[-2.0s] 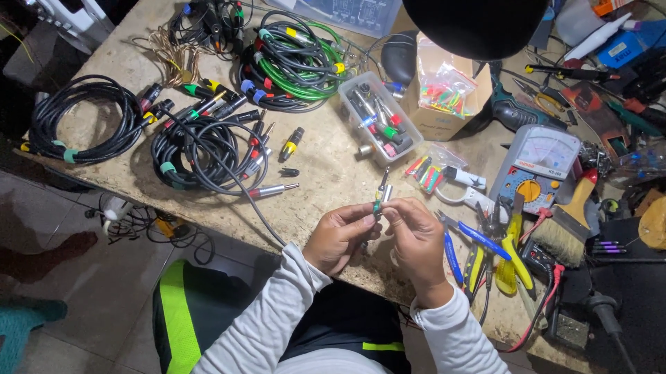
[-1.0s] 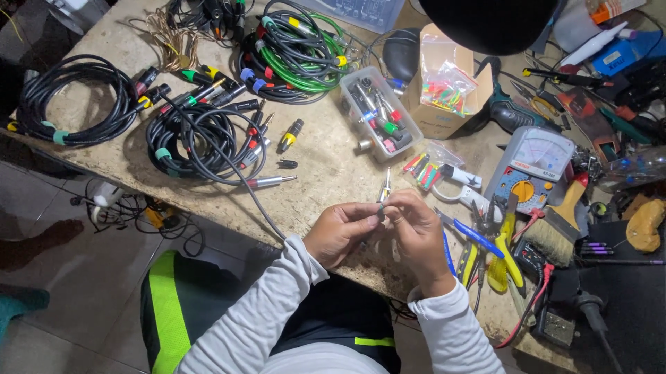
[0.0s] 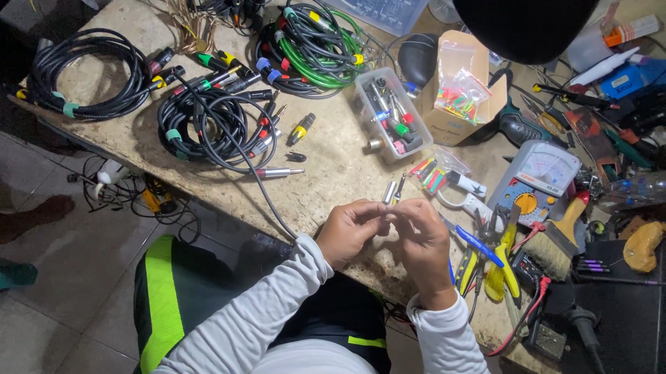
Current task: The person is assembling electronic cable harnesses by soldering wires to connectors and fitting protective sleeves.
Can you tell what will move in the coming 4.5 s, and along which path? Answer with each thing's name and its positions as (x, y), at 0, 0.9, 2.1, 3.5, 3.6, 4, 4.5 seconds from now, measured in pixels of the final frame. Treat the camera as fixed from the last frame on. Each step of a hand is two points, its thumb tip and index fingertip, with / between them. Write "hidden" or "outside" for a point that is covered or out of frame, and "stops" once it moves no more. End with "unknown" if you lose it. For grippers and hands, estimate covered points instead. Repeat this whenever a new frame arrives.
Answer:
metal audio jack plug with dark cable: (396, 196) (381, 187) (359, 194) (359, 152) (356, 150) (358, 156) (362, 164)
white lighter with black top: (466, 184) (466, 184) (466, 184) (384, 185) (372, 182) (364, 187) (363, 186)
left hand: (390, 219)/(390, 209) (360, 186)/(361, 181) (352, 183)/(357, 184) (345, 163)/(349, 149) (344, 162)/(348, 148) (343, 165)/(349, 154) (349, 173)/(353, 163)
right hand: (393, 214)/(387, 208) (386, 196)/(381, 194) (361, 213)/(362, 209) (395, 161)/(373, 188) (377, 157)/(362, 190) (363, 163)/(352, 167) (367, 168)/(356, 192)

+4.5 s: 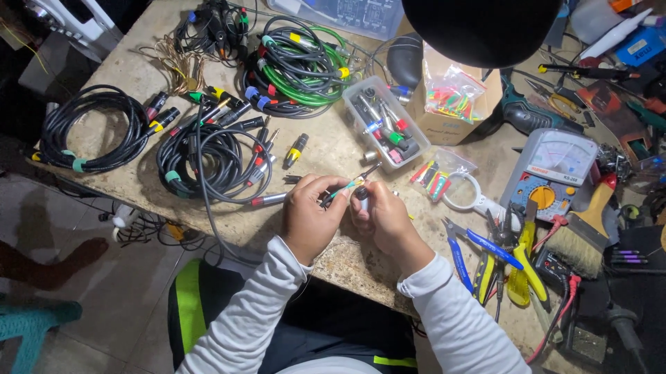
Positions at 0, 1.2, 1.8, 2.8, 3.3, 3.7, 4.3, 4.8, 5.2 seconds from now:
metal audio jack plug with dark cable: (357, 181) (358, 182) (349, 175) (333, 178) (321, 187) (321, 190) (330, 193) stops
white lighter with black top: (362, 202) (362, 202) (392, 194) (489, 182) stops
left hand: (344, 191)/(347, 181) (344, 194)/(347, 184) (334, 190)/(340, 184) (337, 187)/(339, 180) (308, 179)/(312, 175) (312, 184)/(315, 186) (321, 189)/(325, 191) (321, 186)/(330, 186) (324, 182)/(335, 183)
right hand: (365, 182)/(357, 208) (364, 183)/(354, 207) (406, 167)/(373, 195) (344, 206)/(351, 192) (344, 203)/(343, 191) stops

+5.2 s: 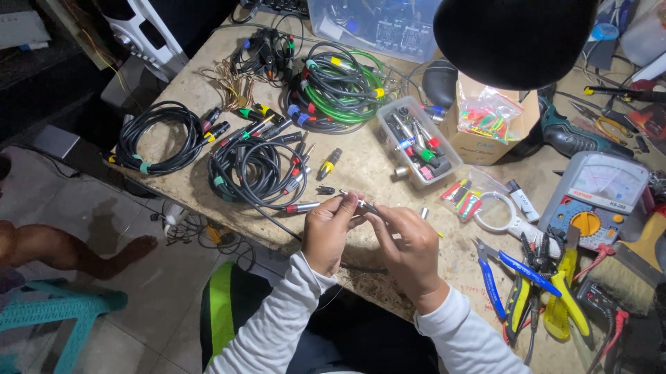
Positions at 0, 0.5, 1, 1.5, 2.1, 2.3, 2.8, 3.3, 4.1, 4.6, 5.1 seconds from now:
metal audio jack plug with dark cable: (360, 203) (368, 202) (367, 202) (370, 201) (364, 202) (361, 201) (356, 206) (349, 206) (356, 212) (344, 224) (349, 217)
left hand: (354, 192)/(364, 194) (361, 196)/(364, 201) (364, 191)/(368, 194) (372, 191)/(376, 196) (368, 199)/(364, 189) (365, 199)/(360, 190) (367, 207)/(362, 198) (356, 206)/(347, 197) (358, 209)/(359, 203) (352, 224)/(348, 218) (355, 217)/(348, 206)
right hand: (370, 215)/(372, 203) (374, 214)/(373, 206) (375, 213)/(371, 207) (379, 209)/(374, 204) (372, 216)/(378, 204) (371, 216)/(377, 206) (370, 216)/(370, 208) (367, 220)/(370, 213) (373, 222)/(371, 212) (365, 230)/(360, 229) (371, 226)/(362, 226)

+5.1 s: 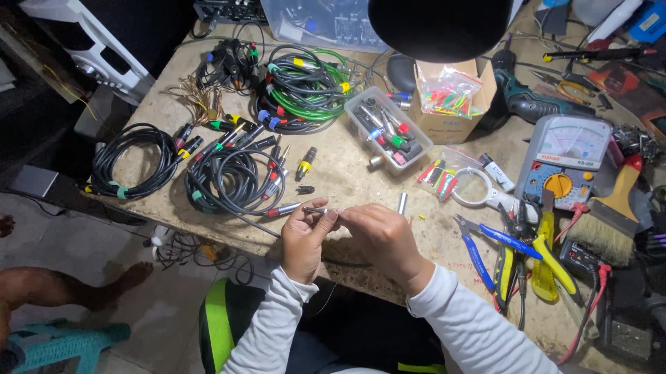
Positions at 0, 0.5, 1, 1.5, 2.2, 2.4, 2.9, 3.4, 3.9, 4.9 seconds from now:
metal audio jack plug with dark cable: (327, 212) (342, 198) (364, 179) (374, 165) (356, 187) (364, 171) (366, 176) (360, 180) (363, 183) (357, 190)
left hand: (334, 211)/(327, 202) (345, 209)/(314, 183) (333, 229)/(332, 228) (337, 228)/(335, 226) (351, 212)/(348, 205) (364, 194)/(362, 191) (362, 194)/(360, 191) (361, 195)/(356, 192) (362, 188)/(362, 191) (350, 186)/(352, 187)
right hand: (346, 217)/(338, 218) (352, 205)/(349, 197) (371, 191)/(375, 181) (378, 177)/(387, 168) (373, 184)/(369, 168) (391, 179)/(380, 159) (402, 179)/(393, 175) (388, 183)/(391, 176) (385, 186)/(381, 177) (369, 202)/(370, 195)

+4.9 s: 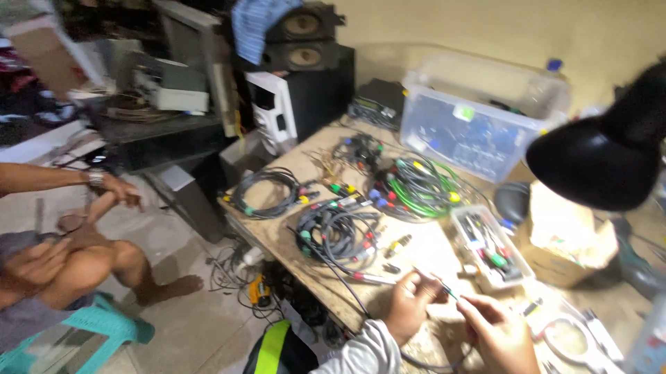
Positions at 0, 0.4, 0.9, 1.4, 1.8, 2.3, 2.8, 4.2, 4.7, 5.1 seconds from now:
left hand: (439, 282)/(439, 284) (450, 290)/(448, 290) (439, 279)/(443, 278) (447, 291)/(445, 281) (439, 289)/(440, 281) (439, 282)/(443, 279) (445, 284)/(450, 285) (451, 288)/(450, 280) (453, 284)/(452, 279) (455, 294)/(453, 284)

